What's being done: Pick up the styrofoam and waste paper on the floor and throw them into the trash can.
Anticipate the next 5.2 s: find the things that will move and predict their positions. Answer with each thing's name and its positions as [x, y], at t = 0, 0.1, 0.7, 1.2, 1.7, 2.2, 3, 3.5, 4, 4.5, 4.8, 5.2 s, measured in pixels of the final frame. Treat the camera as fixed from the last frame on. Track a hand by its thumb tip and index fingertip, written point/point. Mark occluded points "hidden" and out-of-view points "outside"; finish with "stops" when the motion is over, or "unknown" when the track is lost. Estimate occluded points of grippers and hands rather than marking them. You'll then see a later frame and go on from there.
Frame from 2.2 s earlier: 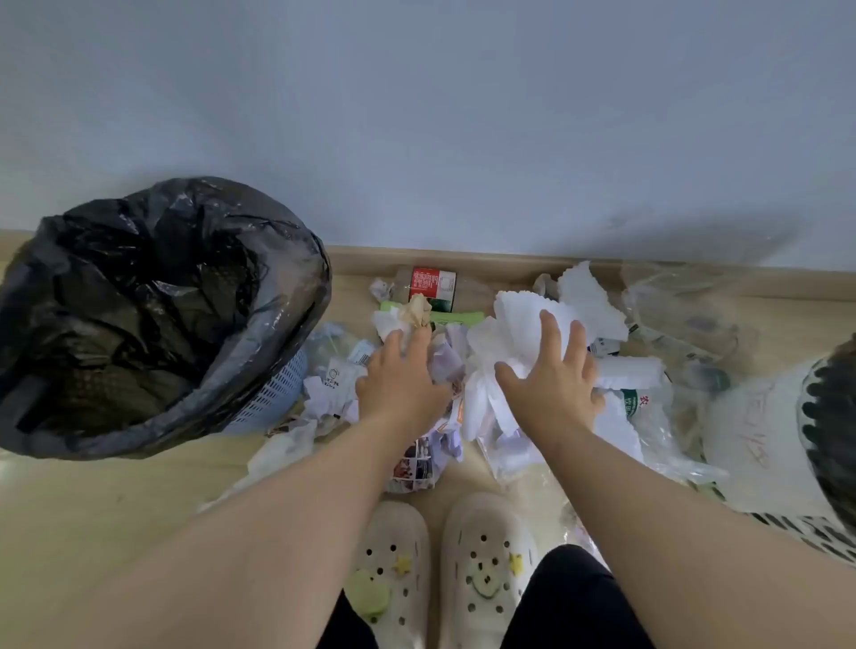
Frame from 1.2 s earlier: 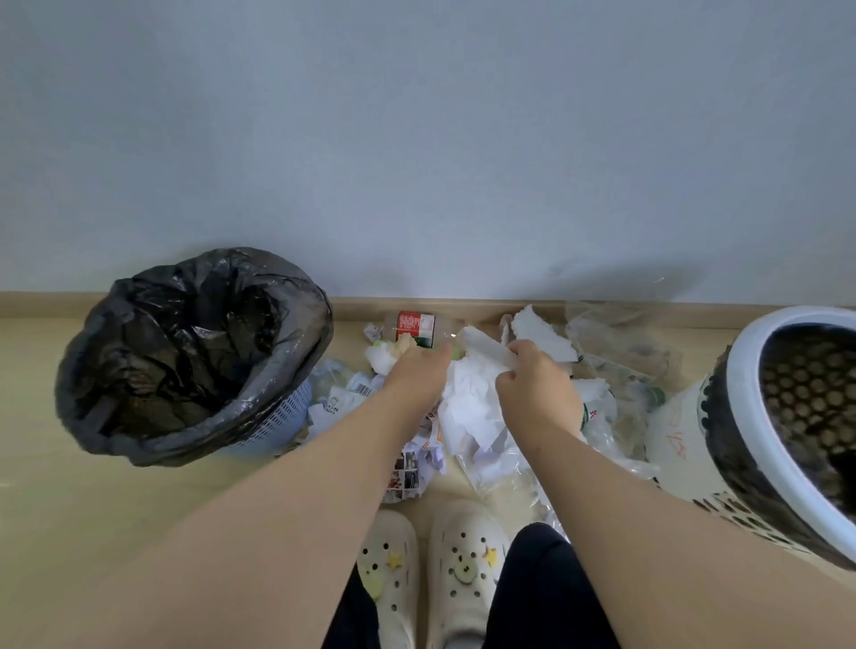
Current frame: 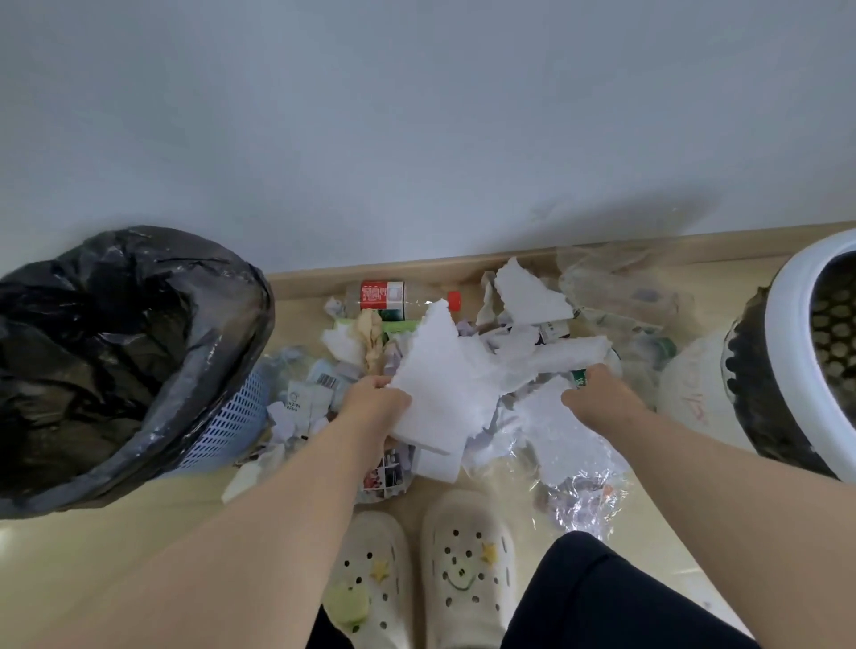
triangular styrofoam piece: [439, 381] [440, 379] [421, 347] [335, 376] [319, 287] [89, 311] [88, 416] stops
rectangular styrofoam piece: [564, 431] [555, 429] [567, 422] [512, 398] [359, 422] [167, 369] [149, 371] stops
flyer scrap with photo grid: [385, 472] [385, 472] [385, 472] [385, 472] [385, 472] [385, 472] [385, 472] [385, 472] [385, 472] [385, 472] [386, 442] [377, 415]
left hand: [404, 399]/[399, 380] [406, 393]/[401, 375] [375, 371]/[373, 339] [238, 465]/[235, 411] [223, 432]/[266, 427] [19, 438]/[42, 434] [58, 461]/[96, 447] [296, 404]/[315, 400] [374, 400]/[393, 401] [370, 443]/[376, 432] [361, 429]/[371, 430] [352, 406]/[364, 404]
right hand: [568, 393]/[588, 374] [559, 401]/[580, 378] [561, 377]/[548, 363] [600, 385]/[604, 366] [429, 491]/[443, 472] [287, 375]/[303, 369] [191, 396]/[221, 392] [439, 401]/[446, 403] [458, 400]/[458, 404] [457, 439]/[456, 426] [455, 437]/[452, 421] [427, 420]/[426, 407]

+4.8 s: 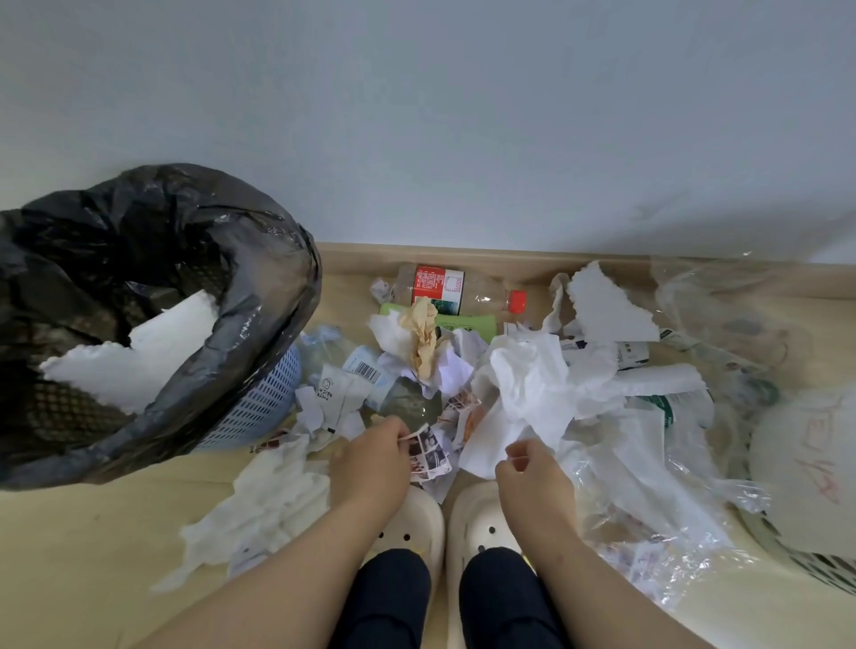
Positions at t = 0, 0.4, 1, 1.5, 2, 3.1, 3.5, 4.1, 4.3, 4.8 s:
flyer scrap with photo grid: [425, 452] [424, 422] [403, 402] [404, 414] [417, 463] [346, 412] [386, 432] [404, 416] [401, 411] [382, 391]
white flyer scrap with orange stripe: hidden [472, 415] [463, 403] [479, 432] [432, 428] [388, 418] [423, 456] [436, 439] [439, 438] [448, 447]
dark printed flyer scrap: hidden hidden hidden hidden hidden [514, 409] [503, 418] [516, 414] [531, 416] [589, 409]
left hand: [399, 433]/[410, 435] [395, 407]/[410, 406] [370, 384]/[379, 375] [381, 395]/[384, 389] [424, 401]/[427, 407] [350, 413]/[344, 396] [391, 433]/[388, 415] [408, 411]/[407, 403] [410, 413]/[409, 405] [380, 415]/[387, 402]
right hand: [510, 461]/[505, 441] [482, 437]/[481, 422] [463, 395]/[482, 363] [498, 421]/[492, 415] [449, 435]/[435, 424] [510, 417]/[537, 404] [487, 433]/[522, 393] [521, 431]/[524, 385] [533, 426]/[520, 413] [616, 401]/[587, 426]

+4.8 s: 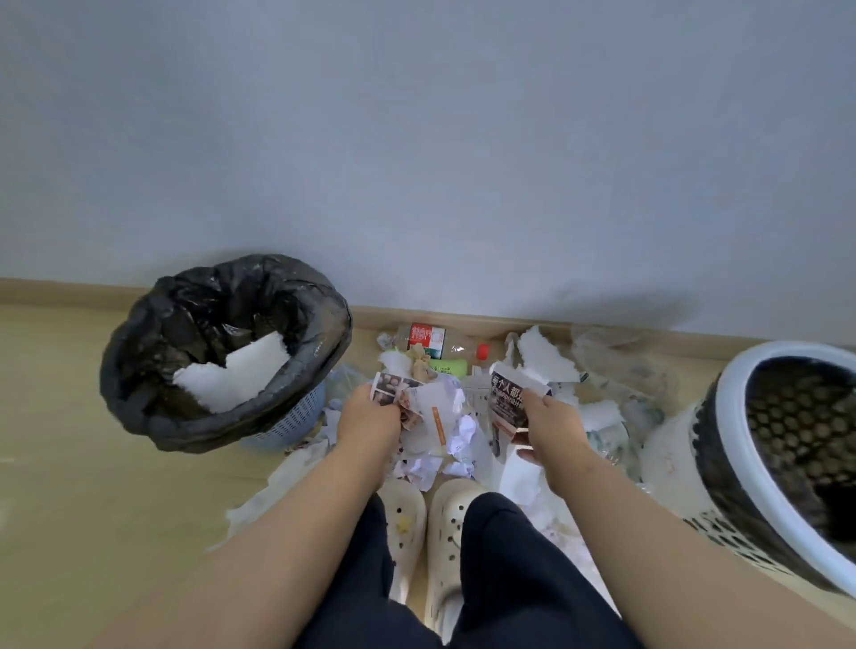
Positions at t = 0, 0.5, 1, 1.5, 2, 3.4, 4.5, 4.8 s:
flyer scrap with photo grid: [393, 393] [401, 372] [334, 422] [216, 378] [183, 315] [208, 409] stops
white flyer scrap with orange stripe: [433, 418] [464, 383] [305, 353] hidden hidden hidden hidden hidden
dark printed flyer scrap: [512, 399] [561, 363] [365, 368] [242, 389] hidden hidden hidden hidden
long white tissue: [278, 487] [278, 487] [278, 487] [278, 487] [278, 487] [269, 490] [386, 450] [355, 449]
thin white tissue: hidden hidden hidden hidden hidden hidden [447, 439] [466, 445]
left hand: [397, 396]/[401, 390] [386, 390]/[397, 376] [339, 357]/[372, 380] [198, 385]/[176, 383] [169, 336]/[157, 323] [306, 509]/[301, 466] [361, 436]/[354, 447] [326, 435]/[329, 445]
right hand: [526, 394]/[512, 409] [583, 378]/[543, 370] [341, 388]/[306, 412] [342, 360]/[330, 362] [382, 379]/[379, 379] [406, 432]/[409, 437] [436, 445]/[439, 438] [475, 440]/[479, 432]

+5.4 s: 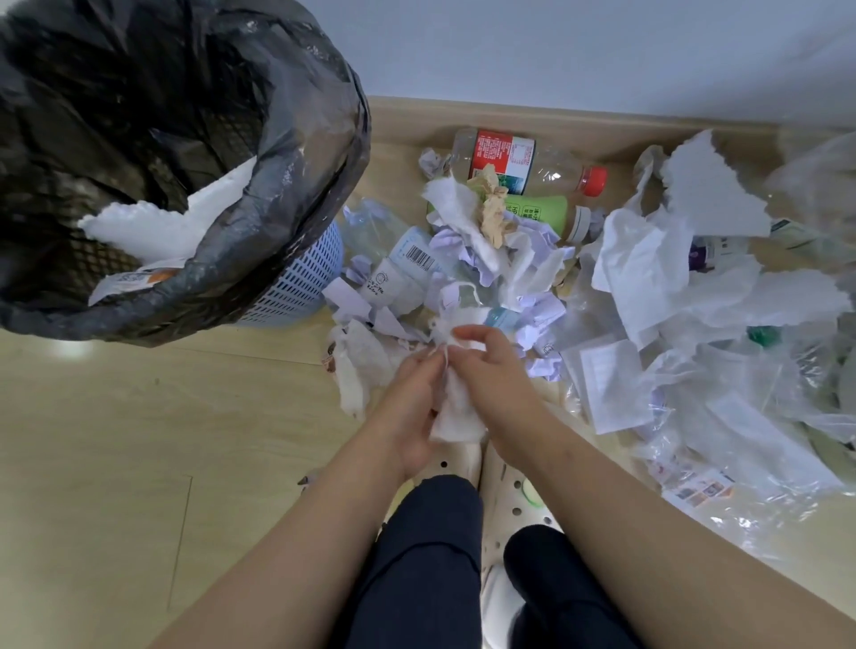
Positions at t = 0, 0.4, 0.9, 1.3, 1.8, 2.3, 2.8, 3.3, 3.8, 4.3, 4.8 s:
long white tissue: [364, 364] [364, 364] [377, 363] [381, 330] [422, 341] [312, 139] [160, 200] stops
thin white tissue: [459, 381] [462, 390] [483, 370] [512, 328] [436, 334] [352, 120] [215, 192] stops
lavender paper scrap: hidden [302, 492] [302, 492] [302, 492] [302, 492] [302, 492] [302, 492] [302, 492] [349, 482] [408, 403] [432, 378]
small handful of lavender paper scraps: hidden hidden hidden hidden hidden [487, 394] [487, 394] [487, 394] [487, 394] [485, 395] [565, 372]
left hand: [444, 350]/[460, 356] [443, 368]/[445, 356] [355, 363]/[328, 342] [328, 285]/[364, 288] [418, 336]/[423, 320] [246, 143]/[216, 124] [336, 180]/[347, 161] [324, 406]/[314, 381] [340, 456]/[335, 466] [396, 410]/[407, 407] [438, 386]/[425, 388]
right hand: [450, 346]/[447, 331] [453, 368]/[448, 346] [501, 360]/[498, 345] [526, 342]/[523, 327] [447, 340]/[456, 304] [325, 176]/[312, 163] [500, 279]/[471, 252] [529, 395]/[524, 370] [516, 397]/[511, 367] [484, 401]/[472, 370] [563, 362]/[575, 385]

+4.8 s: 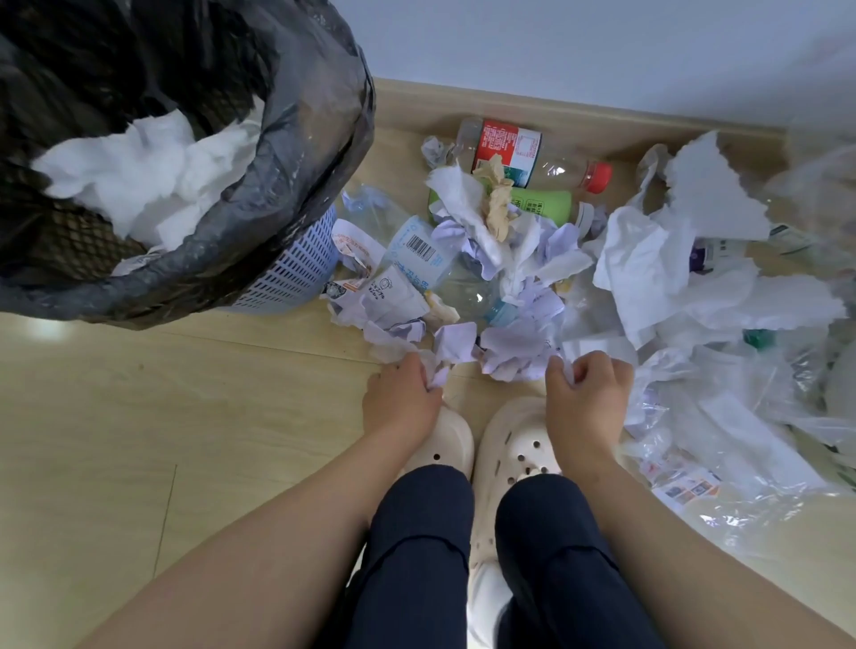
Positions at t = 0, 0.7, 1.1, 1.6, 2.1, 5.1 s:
lavender paper scrap: [431, 371] [431, 416] [421, 379] [427, 369] [417, 364] [142, 234]
small handful of lavender paper scraps: [564, 369] [511, 362] [581, 370] [538, 368] [551, 371] hidden
left hand: [433, 379]/[420, 381] [460, 424]/[434, 405] [419, 376]/[425, 372] [426, 381]/[423, 343] [433, 354]/[425, 365] [512, 335]/[518, 332]
right hand: [561, 359]/[573, 382] [505, 350]/[509, 348] [584, 375]/[589, 370] [529, 368]/[535, 352] [547, 376]/[542, 376] [622, 385]/[606, 377]

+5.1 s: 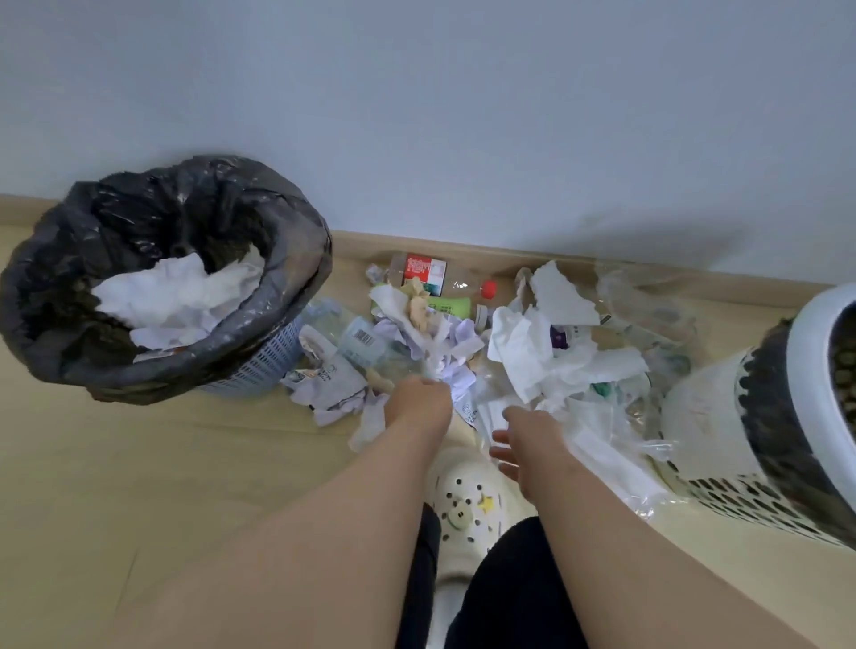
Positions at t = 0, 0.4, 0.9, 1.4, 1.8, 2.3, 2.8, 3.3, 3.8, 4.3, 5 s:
folded lavender paper scraps: [393, 410] [393, 410] [392, 418] [410, 403] [369, 402] [347, 399] [360, 399] [359, 380] [382, 372] [399, 375] [420, 378]
crumpled lavender paper: [458, 385] [458, 385] [458, 385] [458, 385] [458, 385] [452, 388] [445, 389] [467, 380] [473, 365] [454, 356] [469, 373]
wad of white and tan paper: [409, 310] [409, 310] [409, 310] [409, 310] [409, 310] [409, 310] [409, 310] [409, 310] [409, 310] [425, 323] [435, 402]
left hand: [431, 395]/[438, 395] [387, 402]/[392, 399] [384, 425]/[386, 400] [408, 391]/[396, 412] [361, 404]/[370, 397] [348, 394]/[323, 376] [364, 399]/[358, 382] [357, 382]/[356, 390] [362, 379]/[375, 364] [397, 278]/[403, 290] [409, 372]/[421, 359]
right hand: [504, 422]/[495, 418] [457, 424]/[455, 413] [435, 426]/[436, 392] [454, 425]/[450, 416] [468, 404]/[465, 382] [442, 393]/[457, 385] [440, 396]/[449, 401] [455, 388]/[470, 401] [467, 363]/[470, 359] [442, 353]/[458, 343] [453, 373]/[465, 377]

